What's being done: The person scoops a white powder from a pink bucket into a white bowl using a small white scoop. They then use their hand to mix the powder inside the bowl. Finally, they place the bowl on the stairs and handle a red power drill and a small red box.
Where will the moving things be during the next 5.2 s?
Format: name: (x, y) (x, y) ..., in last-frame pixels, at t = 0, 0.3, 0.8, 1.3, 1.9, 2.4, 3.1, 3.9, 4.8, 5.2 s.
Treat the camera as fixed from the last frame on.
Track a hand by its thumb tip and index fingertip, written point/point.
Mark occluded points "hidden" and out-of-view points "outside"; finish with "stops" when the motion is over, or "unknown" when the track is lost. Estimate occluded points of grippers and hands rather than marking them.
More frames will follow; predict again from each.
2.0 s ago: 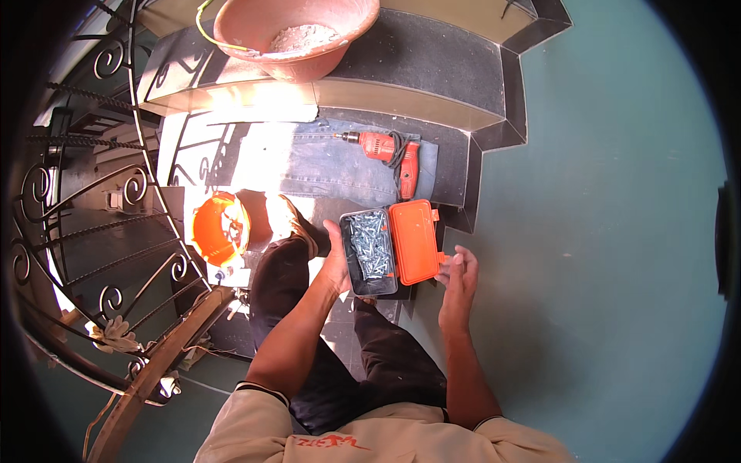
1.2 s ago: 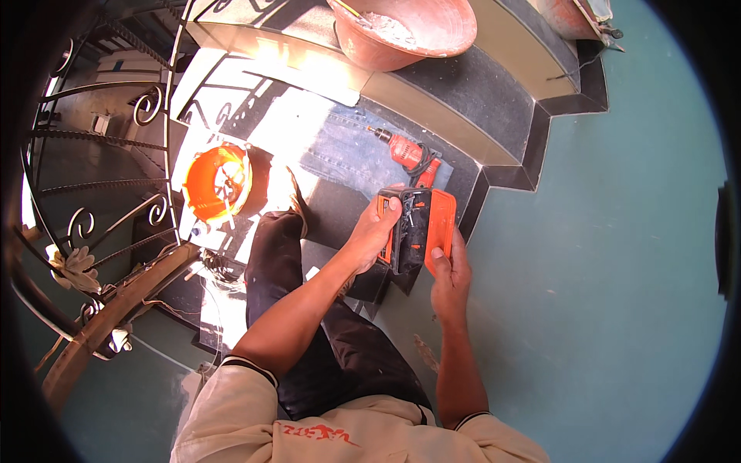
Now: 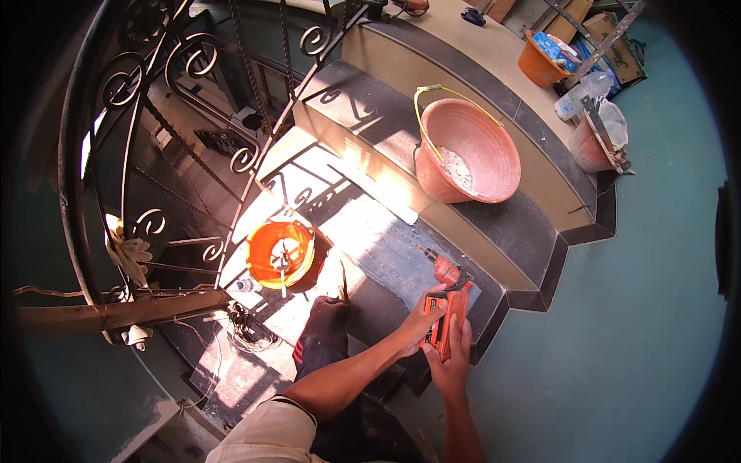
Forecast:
orange and black screw box: (443, 323) (449, 313) (393, 297) (311, 278) (321, 273) (358, 285) (388, 292) (389, 296) (386, 301) (389, 303)
left hand: (447, 300)/(446, 288) (448, 292)/(449, 285) (356, 278)/(388, 265) (272, 272)/(319, 254) (288, 265)/(317, 251) (336, 270)/(354, 249) (398, 302)/(385, 258) (405, 307)/(386, 259) (395, 307)/(390, 263) (399, 307)/(393, 264)
right hand: (432, 344)/(456, 315) (433, 338)/(459, 309) (378, 294)/(380, 281) (301, 256)/(304, 255) (296, 261)/(301, 258) (365, 245)/(362, 239) (423, 256)/(410, 251) (400, 267)/(393, 264) (403, 273)/(405, 266) (407, 276)/(408, 269)

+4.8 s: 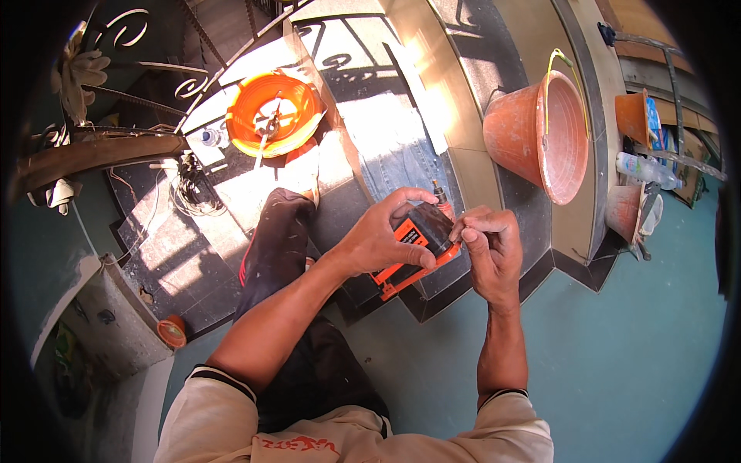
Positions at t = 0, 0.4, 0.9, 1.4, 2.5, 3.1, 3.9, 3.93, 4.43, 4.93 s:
orange and black screw box: (415, 248) (415, 250) (419, 251) (420, 253) (417, 256) (409, 267) (268, 216) (264, 213) (267, 217) (359, 188)
metal mixing paddle: (266, 132) (266, 132) (266, 132) (266, 132) (266, 132) (266, 132) (270, 141) (271, 143) (269, 137) (531, 242)
left hand: (435, 268)/(433, 199) (436, 269)/(433, 201) (441, 267)/(435, 205) (443, 262)/(436, 207) (441, 251)/(436, 215) (430, 252)/(431, 228) (198, 218)/(279, 188) (192, 220)/(273, 186) (218, 190)/(265, 170) (353, 151)/(389, 162)
right hand: (465, 233)/(469, 224) (469, 240)/(471, 230) (464, 240)/(469, 231) (462, 244)/(466, 239) (436, 270)/(455, 256) (429, 277)/(438, 261) (260, 126)/(275, 128) (259, 128)/(274, 129) (256, 124)/(266, 127) (526, 231)/(522, 221)

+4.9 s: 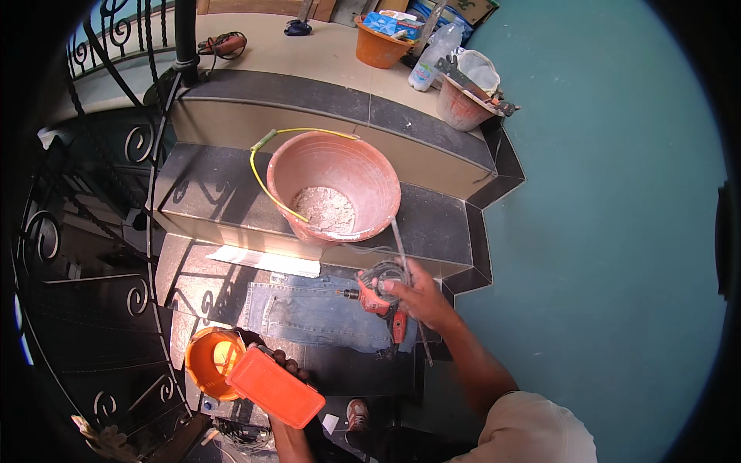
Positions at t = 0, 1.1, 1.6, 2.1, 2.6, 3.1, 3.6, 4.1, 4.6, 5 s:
orange and black screw box: (274, 385) (211, 404) (296, 422) (356, 365) (437, 252) (445, 222) stops
metal mixing paddle: (396, 281) (501, 101) (493, 97) (483, 91) (483, 91) (483, 91) hidden hidden hidden hidden
white plaster molding strip: (265, 262) (265, 262) (265, 262) (265, 262) (265, 262) (265, 262) (264, 262) (234, 286) (235, 362) (231, 341)
left hand: (252, 370)/(272, 355) (172, 372)/(218, 364) (228, 409)/(273, 385) (305, 372)/(326, 353) (339, 367)/(343, 366) (325, 416)/(323, 416) (313, 418)/(312, 417) (262, 372)/(268, 373) (243, 387)/(248, 382) (260, 374)/(275, 367)
right hand: (386, 279)/(385, 266) (508, 105)/(507, 103) (477, 90)/(474, 90) (390, 382)/(374, 338) (438, 268)/(455, 250) (426, 260)/(437, 255) (319, 276)/(317, 285) (314, 322)/(314, 317) (306, 353)/(303, 350) (314, 328)/(310, 328)

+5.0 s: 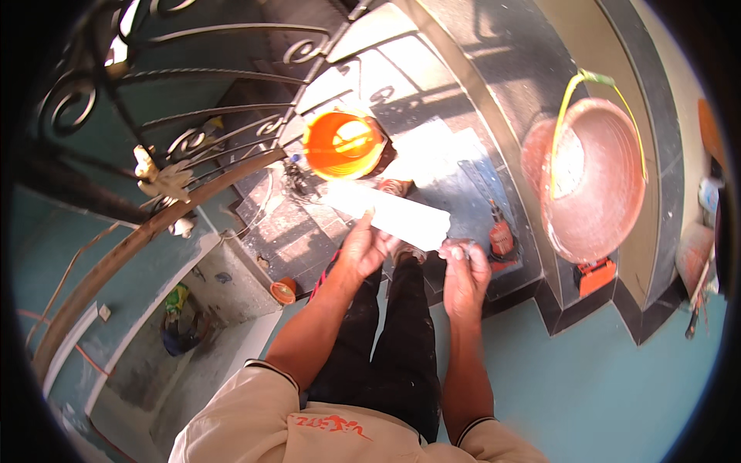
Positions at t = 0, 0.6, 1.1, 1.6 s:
white plaster molding strip: (386, 212) outside outside (217, 374)
left hand: (371, 205)/(388, 207) (477, 333)/(491, 304) (425, 364)/(432, 351) (276, 325)/(273, 310)
right hand: (454, 250)/(451, 247) (490, 369)/(498, 370) (489, 345)/(497, 320) (373, 321)/(350, 275)

